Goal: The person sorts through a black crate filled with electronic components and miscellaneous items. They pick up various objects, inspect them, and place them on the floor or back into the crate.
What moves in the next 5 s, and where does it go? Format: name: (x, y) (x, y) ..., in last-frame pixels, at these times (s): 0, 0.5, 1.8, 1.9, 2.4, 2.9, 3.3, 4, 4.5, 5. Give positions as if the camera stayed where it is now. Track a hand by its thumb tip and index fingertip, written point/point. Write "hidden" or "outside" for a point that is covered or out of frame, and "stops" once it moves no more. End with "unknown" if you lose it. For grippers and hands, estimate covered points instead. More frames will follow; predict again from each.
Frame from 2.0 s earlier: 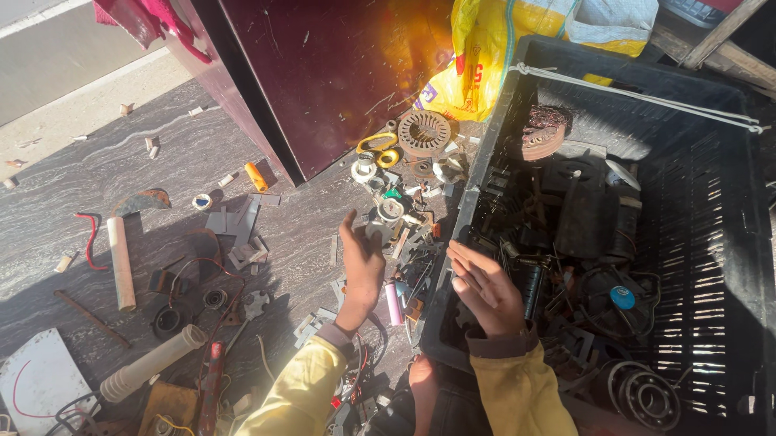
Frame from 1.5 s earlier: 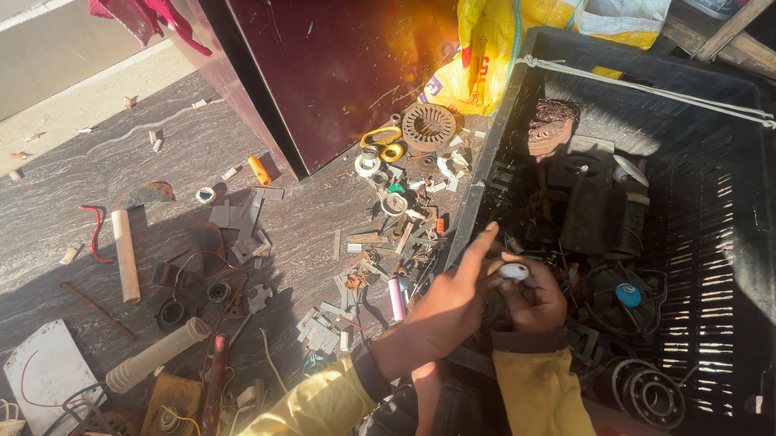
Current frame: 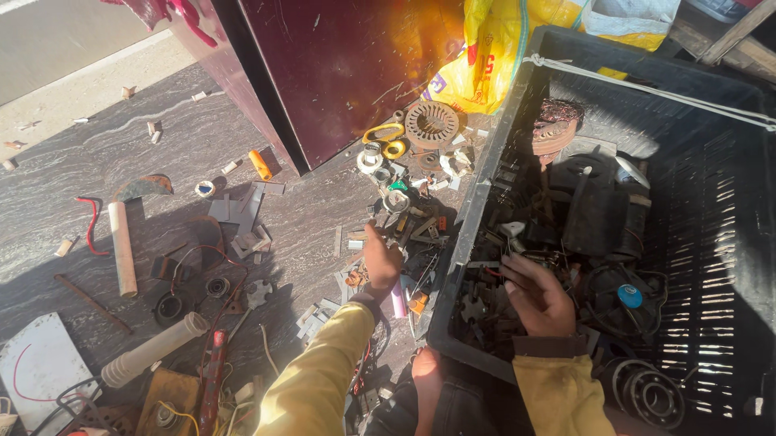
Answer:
left hand: (390, 243)/(378, 222) (386, 246)/(382, 211) (353, 251)/(350, 214) (350, 234)/(343, 202) (499, 197)/(493, 150) (462, 186)/(461, 146) (409, 315)/(395, 273) (330, 314)/(322, 248) (352, 309)/(352, 235) (345, 303)/(328, 241)
right hand: (511, 286)/(518, 256) (508, 288)/(507, 266) (506, 287)/(502, 267) (511, 286)/(507, 266) (541, 292)/(526, 285) (535, 291)/(516, 291) (527, 288)/(506, 287) (531, 284)/(511, 284) stops

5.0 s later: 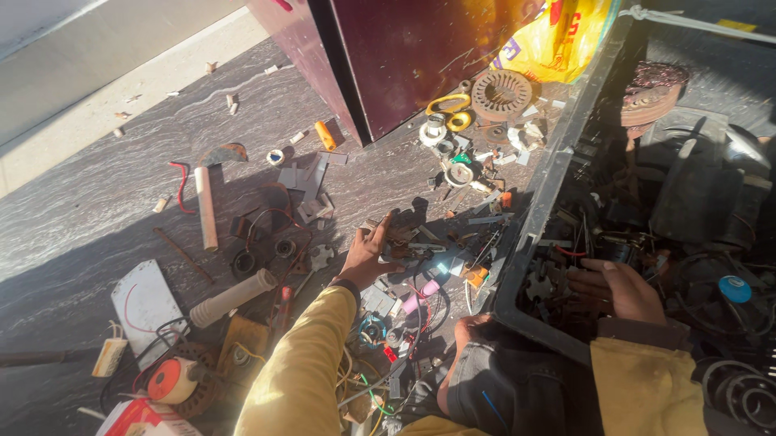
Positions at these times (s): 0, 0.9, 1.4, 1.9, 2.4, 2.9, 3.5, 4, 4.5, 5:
bunch of gray metal strips: hidden hidden hidden (358, 249) (473, 197) (603, 243) (581, 238) hidden hidden hidden
left hand: (401, 273)/(387, 210) (370, 286)/(403, 243) (364, 279)/(399, 237) (342, 254)/(319, 205) (466, 219)/(412, 160) (598, 273)/(586, 189) (585, 247)/(567, 169) (592, 206)/(583, 140) (464, 208)/(451, 165) (399, 357)/(379, 281)
right hand: (610, 261)/(587, 262) (602, 259)/(578, 258) (599, 260)/(575, 259) (598, 261)/(575, 260) (591, 261)/(579, 245) (602, 273)/(597, 252) (604, 269)/(597, 247) (651, 289)/(635, 275) (651, 285)/(632, 273) (662, 282)/(645, 269)

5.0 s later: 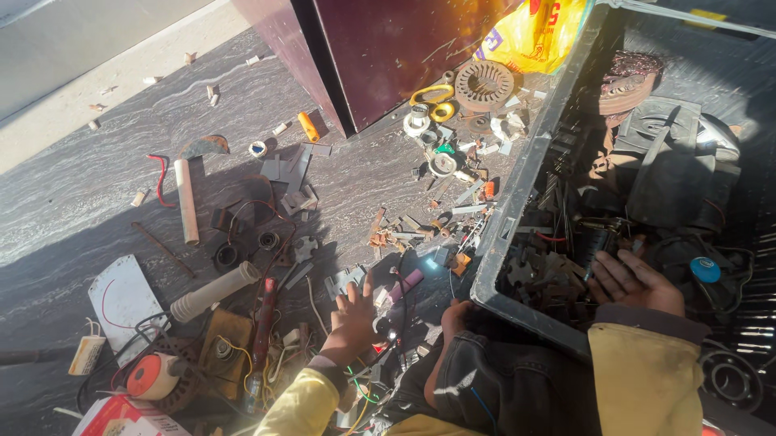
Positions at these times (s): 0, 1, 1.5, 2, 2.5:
pink cylindrical battery: (406, 285) (406, 285) (406, 285) (354, 245) (350, 235)
left hand: (385, 345)/(364, 271) (382, 271)/(378, 238) (406, 305)/(394, 267) (343, 258)/(322, 240) (342, 239)/(318, 212)

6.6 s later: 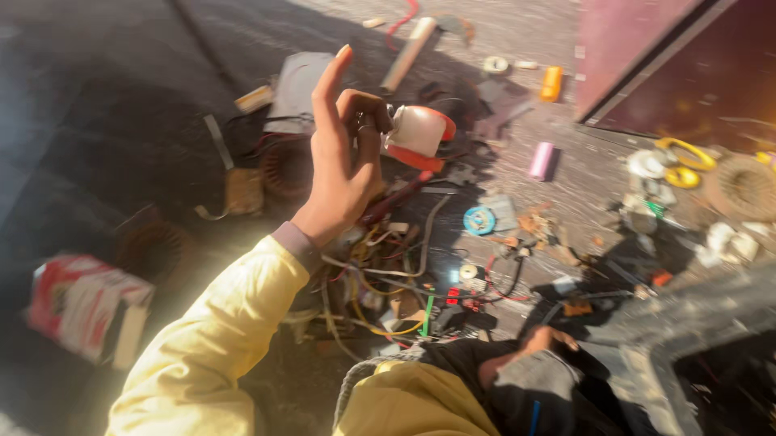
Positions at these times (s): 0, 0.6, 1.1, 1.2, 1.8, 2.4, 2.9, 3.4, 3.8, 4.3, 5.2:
white plastic housing with red round cap: (418, 134) outside outside outside outside outside outside outside outside (675, 236) (564, 213)
left hand: (364, 131)/(339, 61) outside outside outside outside outside outside (753, 315)/(759, 289) (691, 265)/(684, 240) (610, 224)/(593, 200) (545, 205)/(528, 188)
right hand: (745, 403)/(726, 382) outside outside outside outside outside/(674, 434) outside/(662, 435) outside/(706, 416) outside outside outside

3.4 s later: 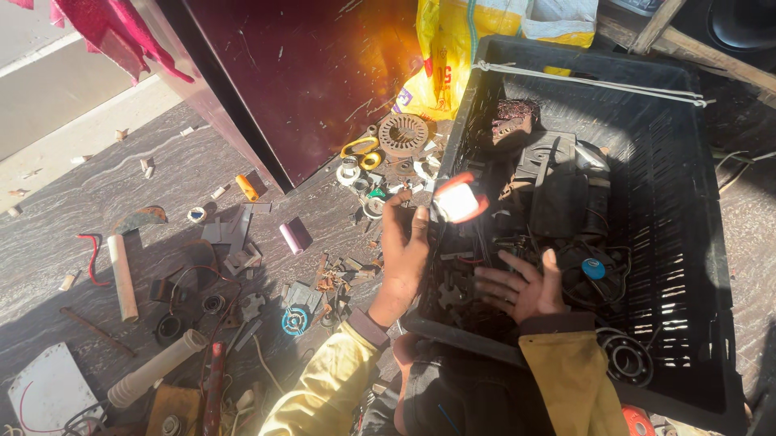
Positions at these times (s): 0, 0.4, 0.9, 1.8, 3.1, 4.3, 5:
white plastic housing with red round cap: (458, 200) (422, 191) (363, 210) (331, 240) (227, 320) (221, 328) (221, 328)
left hand: (426, 210)/(417, 194) (386, 213)/(376, 201) (344, 229)/(326, 224) (323, 244)/(305, 245) (210, 317)/(178, 317) (739, 351)/(718, 304) (756, 417)/outside
right hand: (554, 253)/(500, 254) (589, 256)/(533, 228) (621, 259)/(565, 220) (608, 258)/(550, 220) (601, 259)/(545, 227) outside outside

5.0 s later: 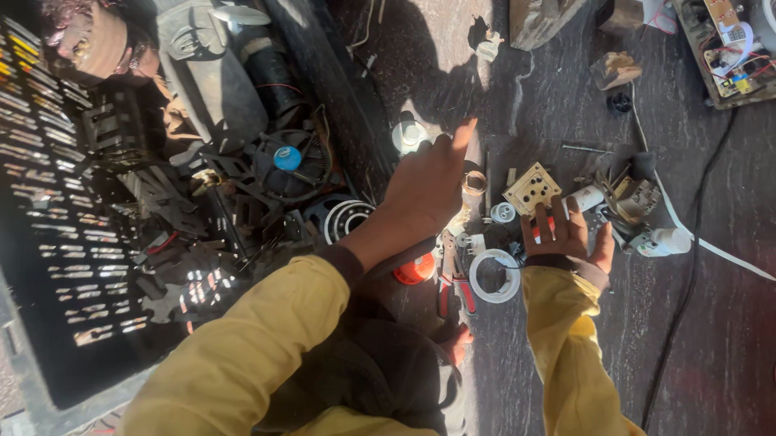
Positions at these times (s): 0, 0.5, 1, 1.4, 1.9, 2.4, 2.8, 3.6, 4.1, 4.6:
beige square socket plate: (532, 190) (535, 185) (528, 184) (513, 213) (514, 163) (472, 111) (338, 86) (283, 140) (277, 142) (261, 122)
left hand: (456, 181)/(468, 118) (440, 197)/(462, 133) (446, 183)/(461, 132) (445, 182)/(467, 129) (504, 171)/(456, 109) (467, 89)/(420, 56) (330, 70)/(273, 39) (286, 125)/(245, 97) (276, 118)/(232, 102) (256, 102)/(211, 89)
right hand: (610, 226)/(571, 197) (519, 182)/(543, 176) (498, 193)/(532, 185) (527, 204)/(527, 209) (551, 171)/(547, 162) (479, 145)/(488, 125) (431, 134)/(423, 112) (385, 128)/(369, 107) (426, 121)/(389, 116) (395, 135)/(386, 118)

